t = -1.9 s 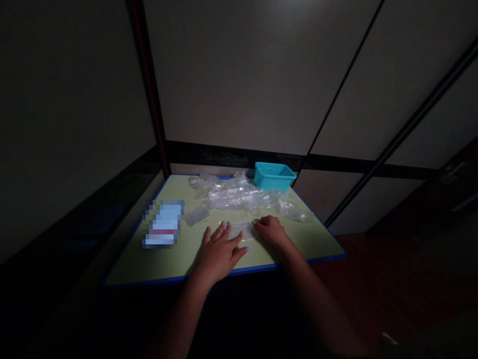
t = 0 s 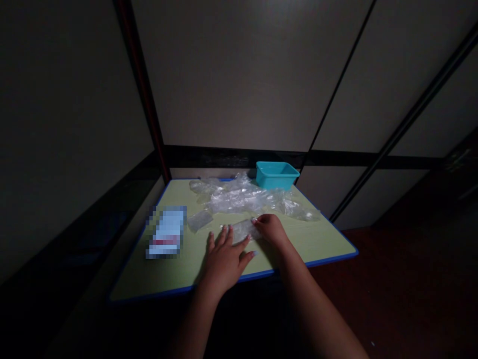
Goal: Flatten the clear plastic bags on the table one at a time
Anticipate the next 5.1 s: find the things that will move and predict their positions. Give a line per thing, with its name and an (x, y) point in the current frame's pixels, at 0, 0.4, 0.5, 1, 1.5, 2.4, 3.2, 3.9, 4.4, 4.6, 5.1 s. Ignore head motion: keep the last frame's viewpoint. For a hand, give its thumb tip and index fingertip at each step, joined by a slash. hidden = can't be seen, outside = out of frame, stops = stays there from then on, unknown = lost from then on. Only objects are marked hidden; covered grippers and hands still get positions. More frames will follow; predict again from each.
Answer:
folded clear plastic bag: (243, 230) (244, 232) (244, 231) (247, 225) (255, 225) (261, 215) (276, 201) (288, 193) (290, 193) (293, 188) (280, 175)
right hand: (252, 221)/(255, 228) (253, 223)/(255, 227) (253, 223)/(255, 227) (254, 219)/(255, 223) (258, 214)/(258, 219) (273, 206)/(274, 208) (291, 191)/(292, 196) (304, 188)/(303, 194) (306, 189)/(305, 195) (310, 186)/(308, 192) (290, 166)/(294, 169)

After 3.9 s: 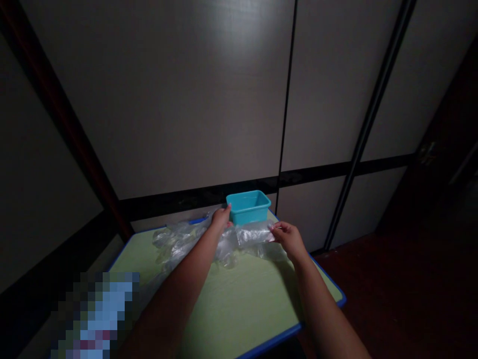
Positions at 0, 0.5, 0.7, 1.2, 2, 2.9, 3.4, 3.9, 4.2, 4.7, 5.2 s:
folded clear plastic bag: (255, 233) (256, 234) (258, 226) (249, 210) (248, 215) (248, 216) (248, 215) (248, 216) (248, 216) (241, 217) (244, 215)
right hand: (268, 226)/(272, 230) (270, 226)/(274, 231) (274, 222)/(277, 227) (257, 198)/(261, 200) (255, 208)/(258, 205) (254, 209)/(254, 206) (250, 208)/(253, 206) (251, 208)/(253, 203) (248, 211)/(249, 208) (243, 222)/(244, 221) unknown

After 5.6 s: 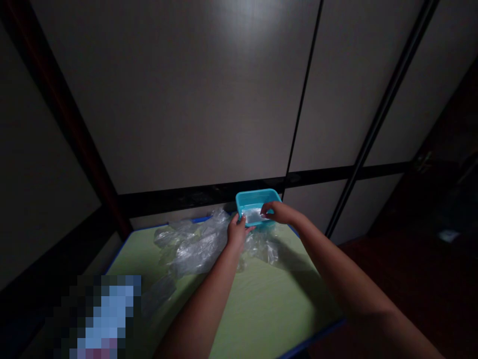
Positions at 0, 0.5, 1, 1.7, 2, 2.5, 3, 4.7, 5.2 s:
large clear plastic bag: hidden hidden hidden hidden hidden (223, 253) (226, 255) (217, 265) (210, 271)
left hand: (246, 213)/(245, 211) (245, 213)/(243, 210) (242, 212)/(236, 207) (243, 209)/(238, 202) (273, 226)/(276, 219) (216, 291)/(220, 283) (219, 291)/(223, 284) (200, 262)/(213, 262) (197, 258)/(222, 273)
right hand: (264, 216)/(260, 215) (272, 223)/(266, 220) (268, 214)/(263, 211) (270, 212)/(265, 204) (257, 249)/(248, 245) (244, 274)/(246, 275) (239, 275)/(238, 257) (239, 227)/(245, 226) (223, 227)/(228, 228)

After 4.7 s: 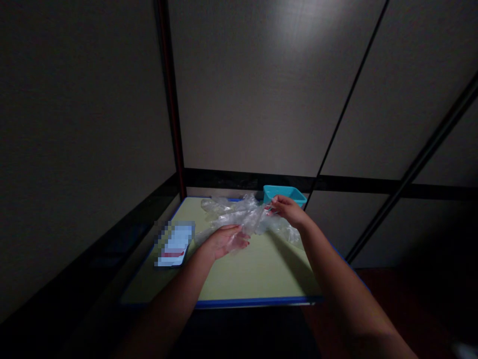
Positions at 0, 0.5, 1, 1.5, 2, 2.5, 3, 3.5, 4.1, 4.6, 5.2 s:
large clear plastic bag: (252, 222) (247, 224) (249, 223) (249, 228) (249, 233) (256, 236) (260, 237) (248, 256) (247, 262) (248, 262) (252, 264)
left hand: (239, 220)/(246, 224) (236, 218)/(253, 232) (237, 218)/(233, 223) (242, 222)/(235, 220) (237, 219)/(239, 224) (243, 225)/(244, 226) (245, 240)/(241, 240) (236, 269)/(233, 267) (249, 304)/(255, 267) (254, 300)/(256, 263) (253, 298)/(256, 263)
right hand: (271, 201)/(275, 203) (260, 198)/(262, 200) (274, 203)/(276, 205) (267, 218)/(261, 225) (254, 230)/(258, 229) (261, 228)/(264, 229) (273, 218)/(274, 219) (260, 238)/(262, 238) (256, 239)/(257, 236) (266, 308)/(257, 269) (271, 293)/(271, 257)

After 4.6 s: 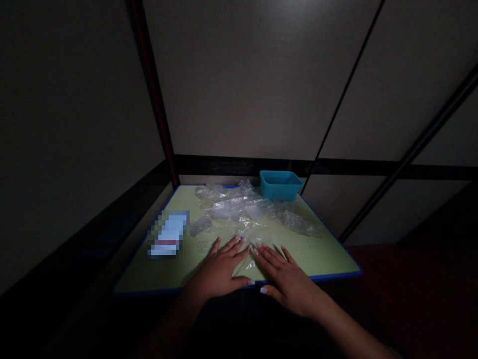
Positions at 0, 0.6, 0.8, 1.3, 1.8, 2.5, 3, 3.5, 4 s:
left hand: (250, 284)/(252, 249) (249, 282)/(252, 249) (252, 283)/(252, 248) (255, 271)/(253, 243) (280, 272)/(264, 244) (241, 270)/(232, 246) (238, 269)/(229, 244) (290, 263)/(278, 239) (268, 254)/(258, 234)
right hand: (261, 292)/(252, 255) (267, 277)/(266, 242) (254, 277)/(260, 237) (254, 286)/(260, 239) (264, 277)/(259, 242) (253, 292)/(260, 239) (253, 290)/(260, 239) (263, 303)/(264, 244) (262, 301)/(265, 245)

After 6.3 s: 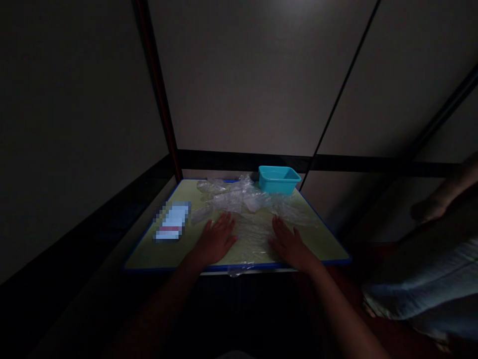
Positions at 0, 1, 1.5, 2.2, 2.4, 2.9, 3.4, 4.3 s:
left hand: (235, 237)/(236, 221) (247, 208)/(248, 202) (236, 213)/(239, 207) (252, 236)/(248, 218) (248, 233)/(242, 215) (287, 240)/(274, 222) (276, 238)/(267, 223) (235, 223)/(232, 212)
right hand: (269, 239)/(272, 218) (257, 251)/(264, 223) unknown

